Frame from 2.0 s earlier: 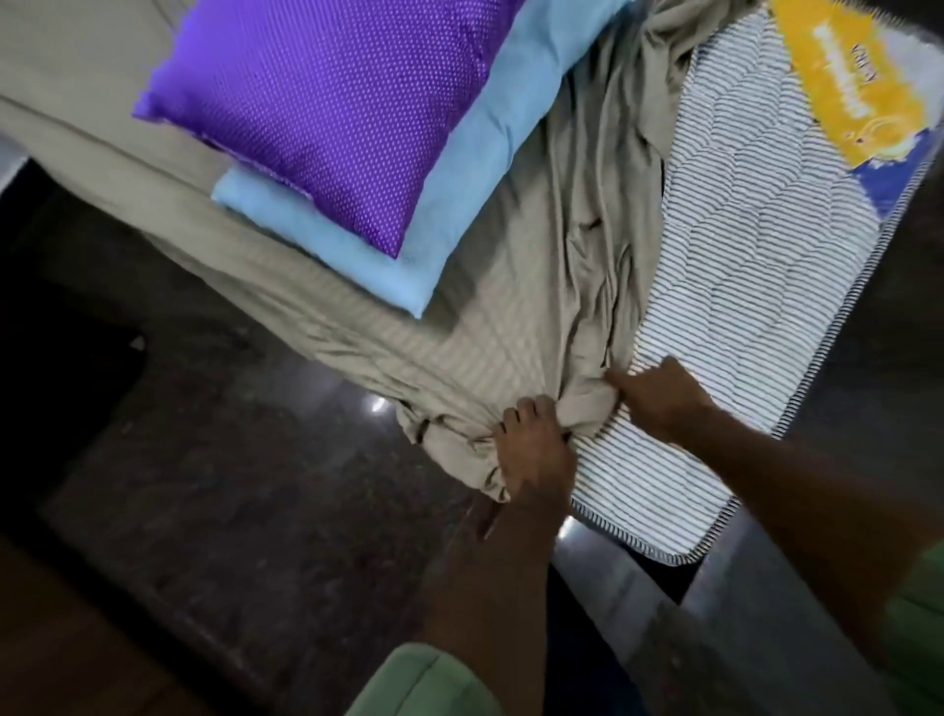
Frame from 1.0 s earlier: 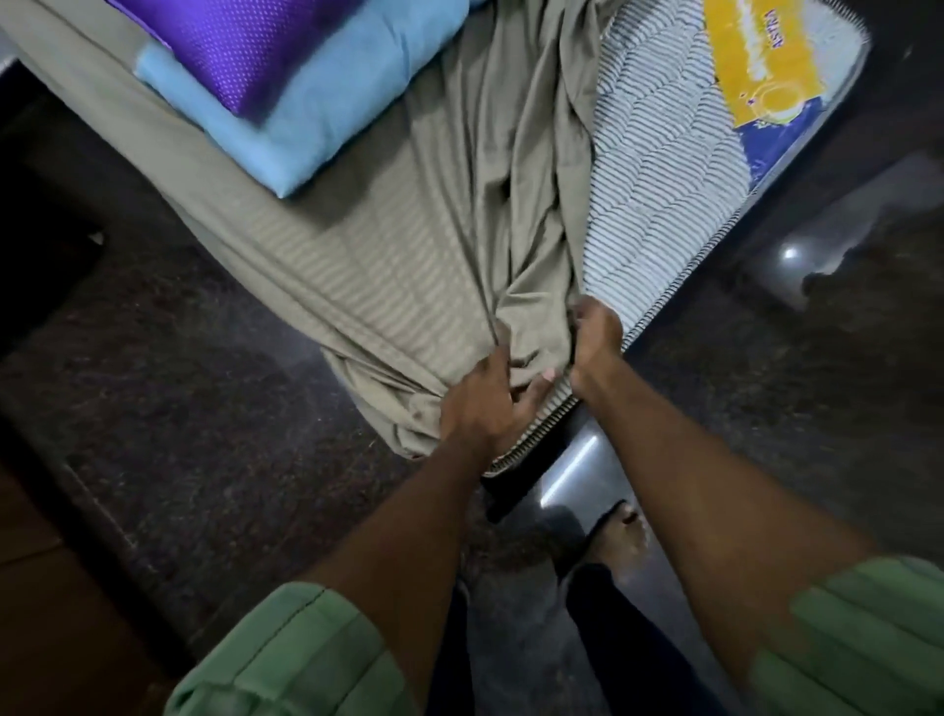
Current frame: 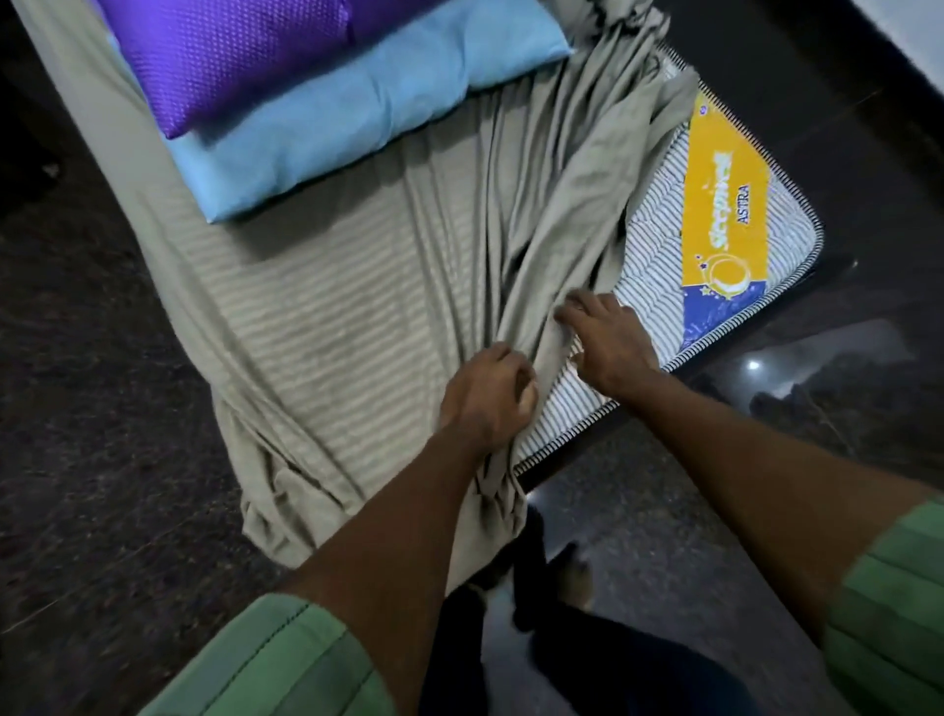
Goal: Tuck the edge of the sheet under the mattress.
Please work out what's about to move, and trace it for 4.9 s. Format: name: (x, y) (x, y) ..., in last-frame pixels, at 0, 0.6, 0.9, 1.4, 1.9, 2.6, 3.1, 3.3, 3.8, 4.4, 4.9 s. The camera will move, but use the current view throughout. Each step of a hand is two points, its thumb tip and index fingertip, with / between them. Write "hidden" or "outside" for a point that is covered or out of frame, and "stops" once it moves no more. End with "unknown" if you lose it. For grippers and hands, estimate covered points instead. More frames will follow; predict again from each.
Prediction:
beige striped bed sheet: (369, 273) (453, 259) (472, 256) (524, 254) (567, 247) (618, 211) (622, 206) (637, 203) (616, 236) (583, 266) (531, 286)
left hand: (530, 387)/(527, 375) (657, 322)/(642, 320) (696, 331)/(664, 288) (743, 312)/(721, 310) (772, 247)/(752, 239) (819, 204)/(788, 185) (822, 221)/(812, 225) (823, 247)/(810, 232) (762, 318)/(766, 311) (695, 346)/(684, 343) (480, 501)/(439, 471)
right hand: (581, 358)/(565, 319) (656, 311)/(658, 317) (708, 306)/(679, 262) (753, 331)/(778, 330) (790, 220)/(784, 201) (787, 181)/(797, 200) (825, 194)/(831, 200) (834, 241)/(841, 236) (828, 291)/(819, 285) (719, 342)/(710, 332) (497, 499)/(496, 452)

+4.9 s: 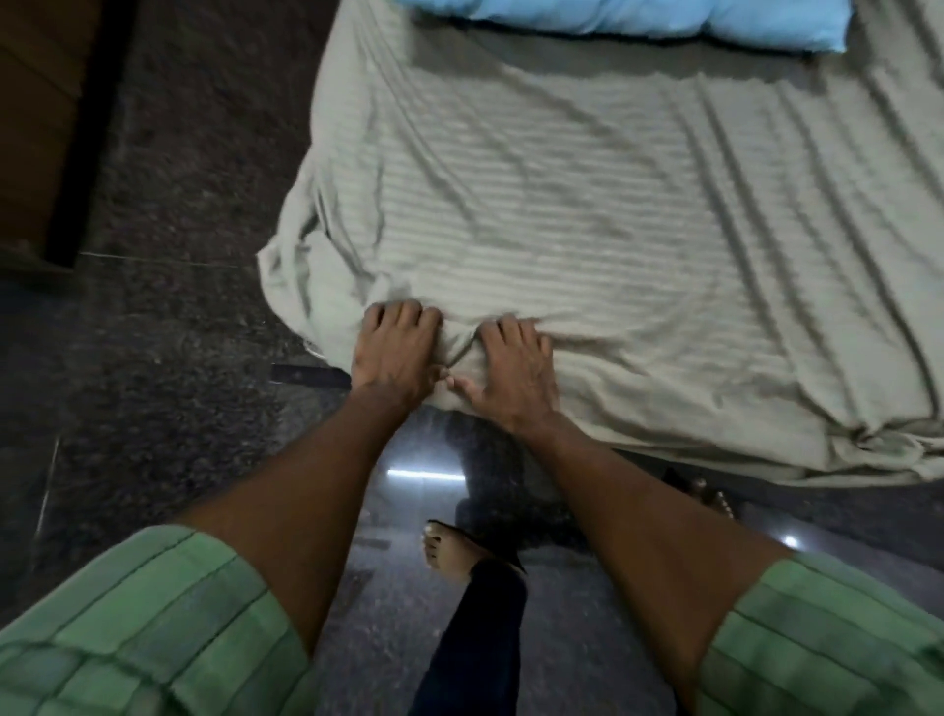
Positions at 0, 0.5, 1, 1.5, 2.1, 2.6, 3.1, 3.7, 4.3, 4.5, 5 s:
beige striped bed sheet: (619, 221) (504, 224) (463, 206) (410, 226) (401, 233) outside outside outside outside outside outside
left hand: (442, 375)/(429, 326) (266, 321)/(253, 305) (237, 306)/(265, 301) (218, 381)/(220, 402) (220, 358)/(229, 337) (219, 273)/(218, 278) (234, 46)/(247, 53) outside outside outside outside
right hand: (457, 381)/(484, 348) (370, 344)/(383, 351) (274, 323)/(288, 330) (182, 415)/(210, 393) (254, 359)/(272, 366) (232, 276)/(246, 278) (271, 65)/(278, 74) outside outside outside outside

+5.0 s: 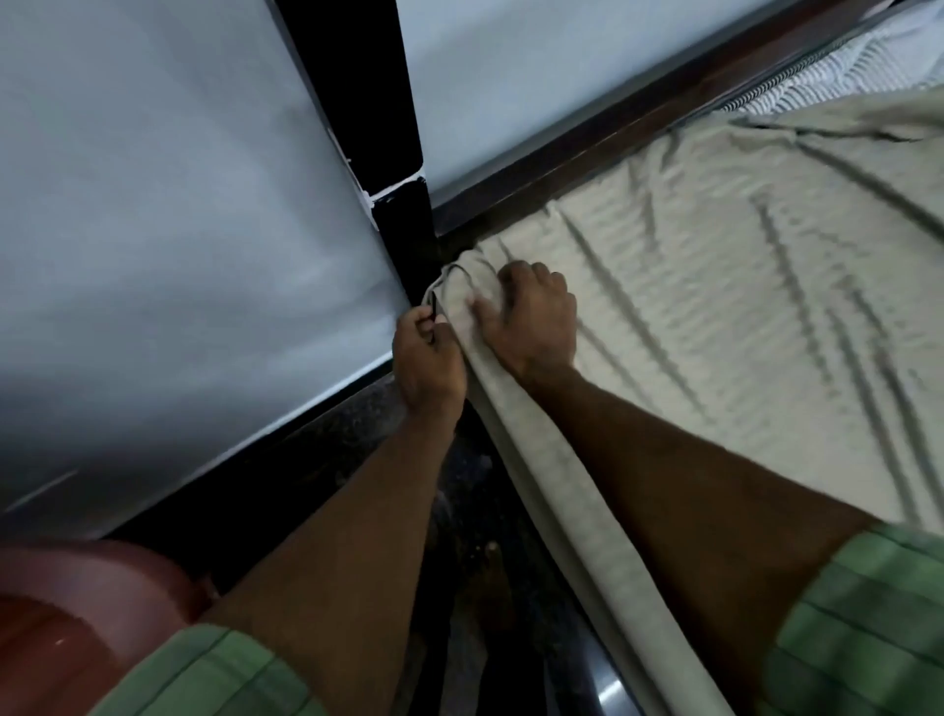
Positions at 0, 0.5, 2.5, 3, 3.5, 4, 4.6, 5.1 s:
beige striped bed sheet: (723, 310) (695, 317) (622, 364) (674, 364) (694, 364) stops
left hand: (440, 321)/(433, 314) (405, 324)/(410, 341) (420, 351)/(398, 339) unknown
right hand: (477, 296)/(506, 283) (425, 335)/(439, 343) (476, 416)/(459, 401) unknown

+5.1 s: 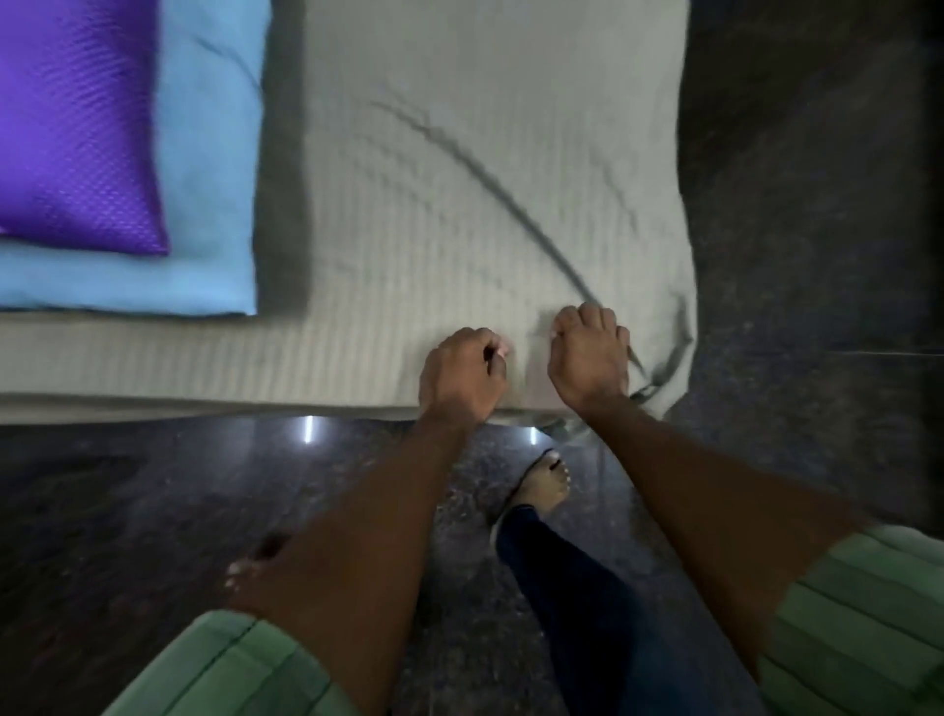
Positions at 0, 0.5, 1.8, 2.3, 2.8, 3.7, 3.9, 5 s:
beige striped bed sheet: (428, 207) (446, 217) (424, 271) (424, 292) (417, 314) (432, 297) (427, 295) (430, 314)
left hand: (494, 357)/(503, 355) (635, 380)/(633, 364) (641, 415)/(634, 384) (588, 424)/(580, 425) (573, 452)/(577, 444) (494, 405)/(519, 381) (487, 400)/(511, 376) (472, 417)/(502, 411)
right hand: (563, 342)/(565, 332) (656, 373)/(681, 362) (653, 361)/(663, 359) (638, 409)/(652, 386) (596, 455)/(594, 430) (584, 408)/(565, 387) (583, 399)/(558, 378) (566, 423)/(561, 415)

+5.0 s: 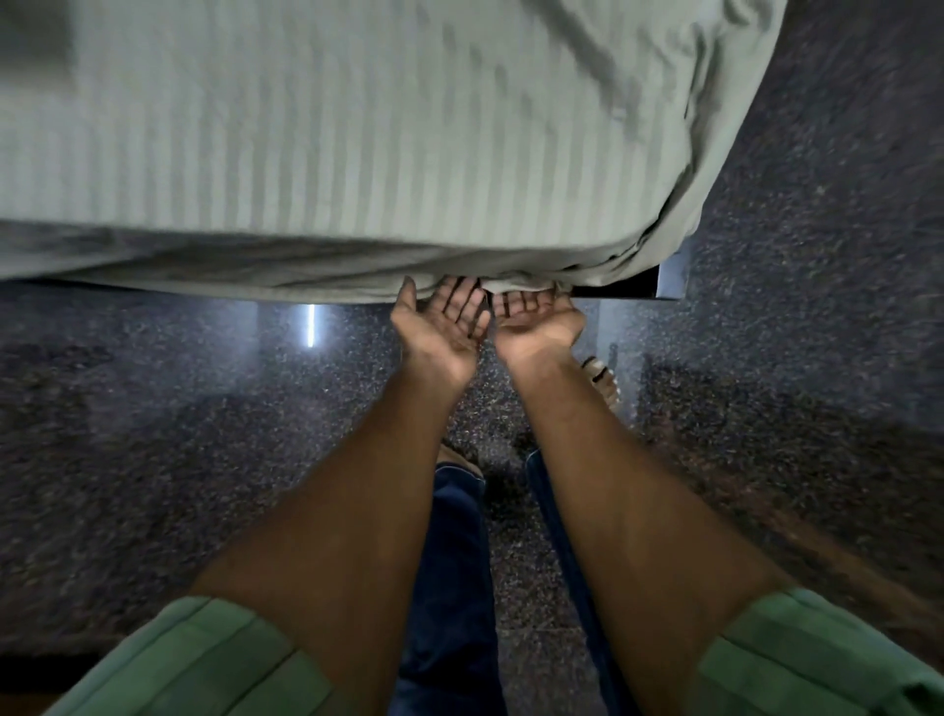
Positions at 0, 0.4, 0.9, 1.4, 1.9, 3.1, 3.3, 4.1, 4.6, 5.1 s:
beige striped bed sheet: (369, 140) (378, 132) outside outside outside outside outside outside outside outside
left hand: (411, 279)/(460, 276) (404, 252)/(455, 227) (459, 281)/(499, 280) (633, 103)/(699, 102) unknown
right hand: (550, 294)/(542, 282) (568, 250)/(525, 217) (559, 307)/(529, 293) (854, 77)/(837, 37) unknown

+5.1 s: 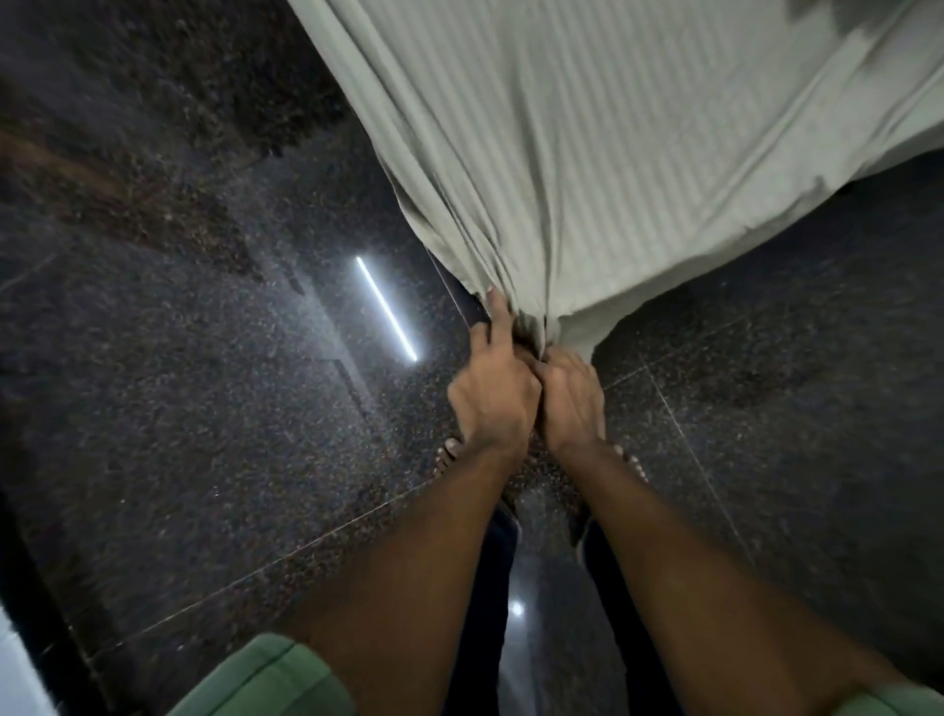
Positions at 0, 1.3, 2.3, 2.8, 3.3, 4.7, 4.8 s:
beige striped bed sheet: (590, 140) (588, 185) (581, 200) (585, 205) (584, 200) outside outside
left hand: (514, 352)/(486, 286) (548, 372)/(533, 378) (535, 343)/(543, 331) (545, 341)/(560, 329) (594, 342)/(601, 338) outside unknown
right hand: (527, 377)/(520, 356) (594, 324)/(605, 321) (591, 313)/(573, 306) (619, 300)/(584, 295) (610, 309)/(634, 304) outside outside

